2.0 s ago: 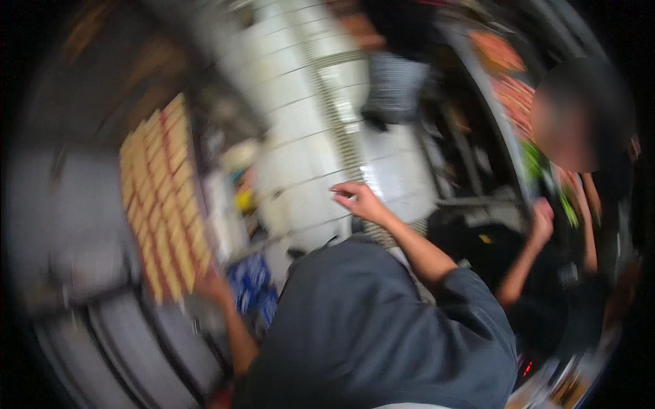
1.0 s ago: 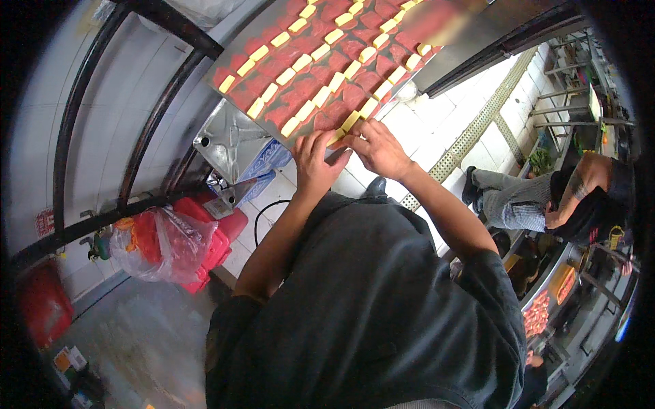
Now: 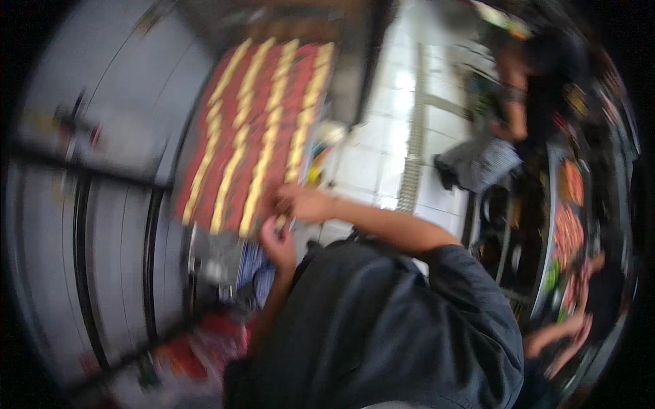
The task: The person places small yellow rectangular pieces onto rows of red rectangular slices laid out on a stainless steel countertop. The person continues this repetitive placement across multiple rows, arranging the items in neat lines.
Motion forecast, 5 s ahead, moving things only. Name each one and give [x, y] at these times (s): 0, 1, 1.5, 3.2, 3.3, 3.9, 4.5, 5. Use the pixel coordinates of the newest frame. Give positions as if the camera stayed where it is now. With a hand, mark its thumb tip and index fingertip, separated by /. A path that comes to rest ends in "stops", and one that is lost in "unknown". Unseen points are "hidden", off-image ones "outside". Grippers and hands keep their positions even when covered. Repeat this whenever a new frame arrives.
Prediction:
left hand: [288, 223]/[273, 218] [292, 213]/[267, 206] [289, 212]/[262, 202] [297, 199]/[286, 185] [298, 197]/[286, 183] [296, 183]/[279, 176] [292, 185]/[279, 182] [288, 204]/[272, 200]
right hand: [289, 219]/[281, 213] [287, 208]/[281, 208] [285, 206]/[279, 205] [312, 189]/[298, 192] [311, 188]/[297, 190] [297, 171]/[287, 169] [295, 181]/[280, 182] [290, 181]/[282, 182]

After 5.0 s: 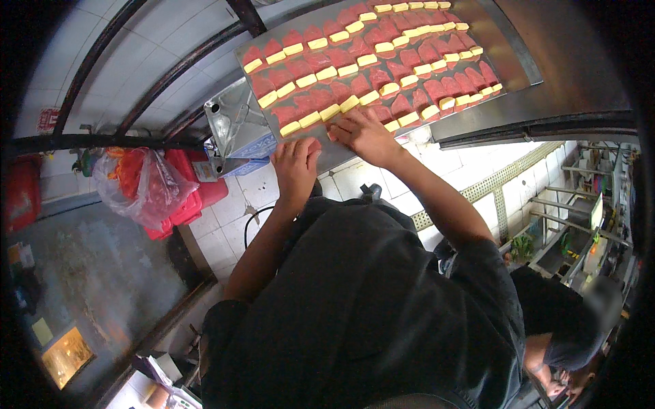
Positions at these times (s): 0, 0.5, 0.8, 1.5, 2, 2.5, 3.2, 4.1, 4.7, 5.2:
red meat slice: [359, 124] [359, 124] [359, 124] [359, 124] [364, 123] [362, 121] [361, 133] [352, 126] [351, 124] [314, 151]
left hand: [319, 154]/[312, 137] [310, 148]/[306, 132] [306, 148]/[304, 134] [299, 150]/[307, 137] [363, 146]/[368, 132] [366, 148]/[366, 133] [361, 140]/[360, 124] [352, 131]/[348, 116] [314, 162]/[310, 134] [313, 151]/[315, 138]
right hand: [342, 141]/[335, 134] [341, 143]/[334, 133] [338, 154]/[330, 147] [315, 168]/[303, 157] [387, 156]/[376, 146] [377, 144]/[371, 134] [374, 142]/[365, 133] [363, 132]/[357, 124] [360, 136]/[353, 122] [322, 171]/[309, 160]

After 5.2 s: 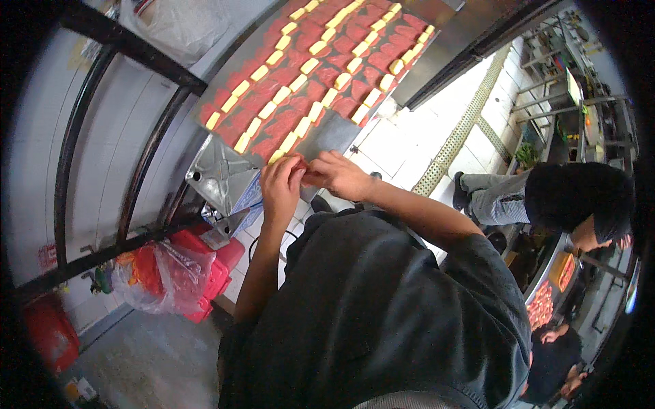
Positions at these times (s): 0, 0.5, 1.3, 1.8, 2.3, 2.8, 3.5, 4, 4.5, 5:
red meat slice: hidden [361, 91] [357, 112] [359, 115] [356, 113] [352, 115] [347, 111] [347, 118] [315, 158] hidden
red meat slice: [346, 107] [346, 107] [346, 107] [346, 107] [346, 107] [346, 107] [346, 107] [346, 107] [346, 107] [370, 78]
left hand: [302, 170]/[298, 157] [355, 124]/[356, 110] [360, 129]/[354, 115] [355, 120]/[351, 113] [353, 120]/[346, 111] [350, 123]/[344, 115] [342, 121]/[334, 102] [339, 125]/[335, 114] [265, 148]/[258, 139] [368, 103]/[365, 89]
right hand: [319, 184]/[303, 179] [376, 128]/[362, 123] [368, 125]/[357, 115] [365, 125]/[355, 114] [365, 121]/[356, 116] [360, 119]/[349, 115] [352, 118]/[339, 108] [353, 123]/[344, 115] [327, 167]/[312, 154] [389, 108]/[378, 101]

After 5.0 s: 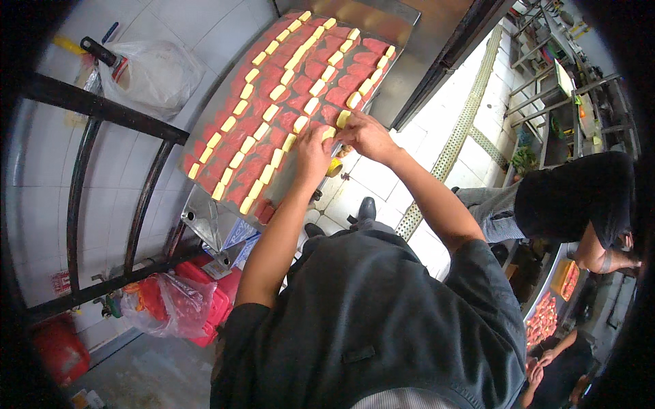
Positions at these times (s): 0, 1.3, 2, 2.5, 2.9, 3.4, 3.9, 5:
red meat slice: [330, 116] [328, 131] [326, 136] [322, 137] [321, 133] [313, 133] [316, 134] hidden
left hand: [330, 141]/[326, 127] [330, 140]/[324, 130] [325, 144]/[319, 133] [325, 145]/[318, 137] [324, 141]/[313, 129] [318, 141]/[308, 128] [256, 180]/[243, 173] [341, 138]/[333, 118]
right hand: [351, 143]/[339, 138] [342, 136]/[328, 130] [340, 143]/[325, 136] [330, 140]/[314, 132] [329, 139]/[318, 135] [325, 131]/[309, 128] [329, 133]/[312, 125] [368, 125]/[355, 119]

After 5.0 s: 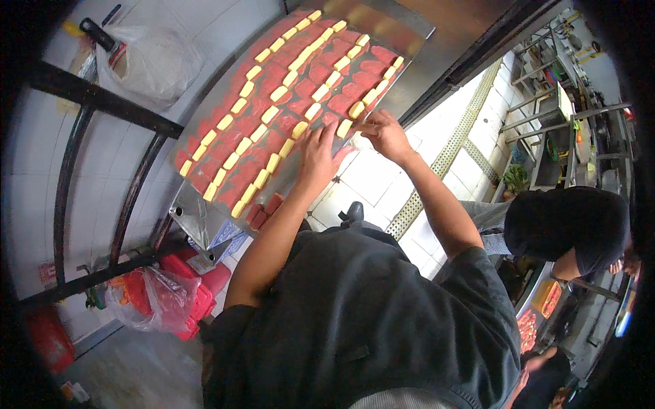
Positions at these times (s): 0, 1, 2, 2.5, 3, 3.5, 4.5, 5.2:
red meat slice: [333, 120] [338, 125] [329, 129] [326, 121] [323, 116] [282, 176] hidden hidden
red meat slice: [227, 197] [227, 197] [227, 197] [227, 197] [227, 197] [227, 197] [227, 198] [234, 208]
left hand: [338, 148]/[332, 127] [338, 130]/[335, 124] [333, 131]/[326, 124] [326, 125]/[312, 108] [245, 208]/[230, 200] [242, 220]/[236, 214] [244, 211]/[238, 200] [244, 213]/[237, 199]
right hand: [367, 136]/[354, 130] [346, 119]/[338, 111] [336, 129]/[323, 121] [335, 124]/[323, 118] [339, 120]/[323, 114] [288, 181]/[279, 176] [258, 202]/[249, 201] [254, 211]/[249, 205]

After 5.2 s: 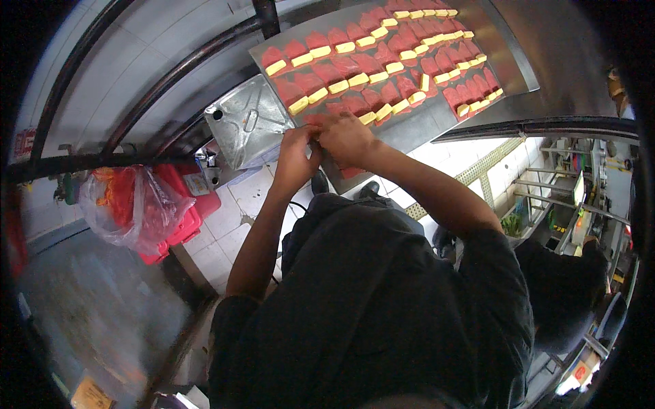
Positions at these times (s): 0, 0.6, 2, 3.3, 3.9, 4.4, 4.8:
red meat slice: hidden hidden hidden [338, 114] [332, 124] [340, 122] [327, 121]
left hand: [318, 145]/[319, 127] [321, 149]/[315, 129] [316, 131]/[312, 116] [340, 130]/[343, 119] [336, 133]/[339, 118] [342, 126]/[341, 119] [325, 124]/[324, 121]
right hand: [328, 149]/[323, 140] [325, 145]/[324, 138] [326, 130]/[316, 118] [353, 133]/[350, 131] [348, 133]/[346, 127] [351, 118]/[343, 108] [333, 118]/[332, 113]

